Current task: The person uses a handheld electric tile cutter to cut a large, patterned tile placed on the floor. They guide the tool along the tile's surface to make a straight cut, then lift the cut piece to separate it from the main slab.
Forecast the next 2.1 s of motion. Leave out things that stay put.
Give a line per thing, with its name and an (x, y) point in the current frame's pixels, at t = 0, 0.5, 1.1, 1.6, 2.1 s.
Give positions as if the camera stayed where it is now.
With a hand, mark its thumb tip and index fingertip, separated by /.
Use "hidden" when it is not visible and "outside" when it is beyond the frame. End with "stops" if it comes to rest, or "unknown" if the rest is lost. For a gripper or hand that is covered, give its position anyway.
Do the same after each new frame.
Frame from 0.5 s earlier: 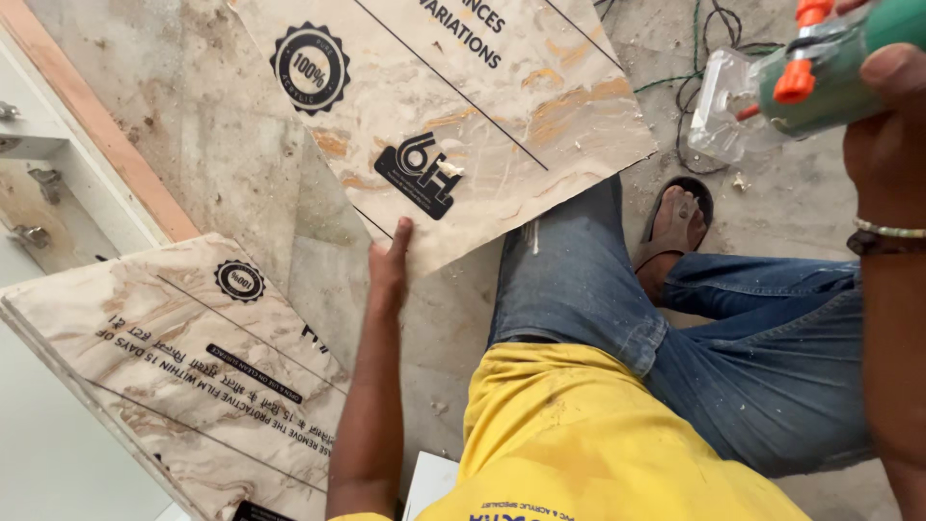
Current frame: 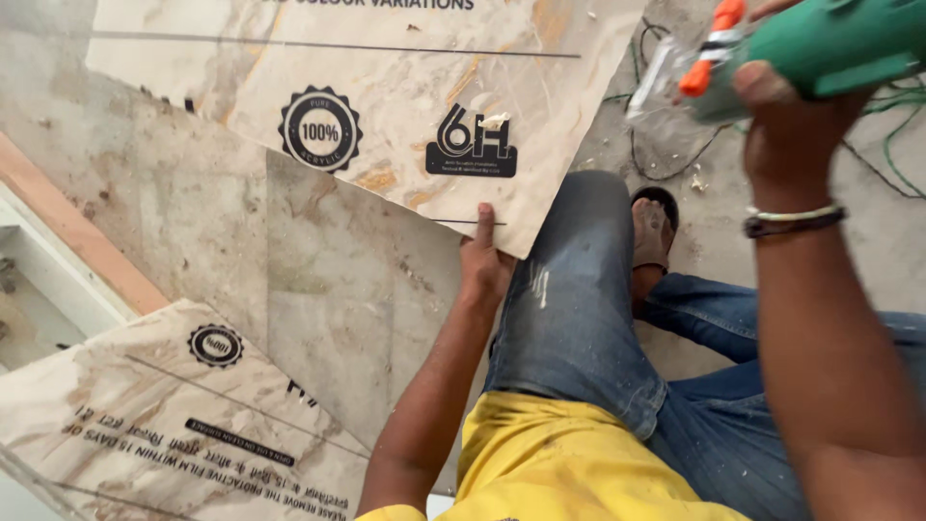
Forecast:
marble-patterned acrylic sheet with 6H logo: (405, 65) (417, 44) (435, 75) (416, 66) (377, 58)
green handheld electric cutter: (803, 55) (721, 89) (738, 37) (775, 3) outside
left hand: (484, 208)/(488, 197) (519, 183)/(517, 176) (518, 188)/(509, 176) (463, 222)/(462, 210) (394, 240)/(394, 236)
right hand: (739, 70)/(782, 25) (639, 118)/(699, 73) (661, 66)/(742, 17) unknown

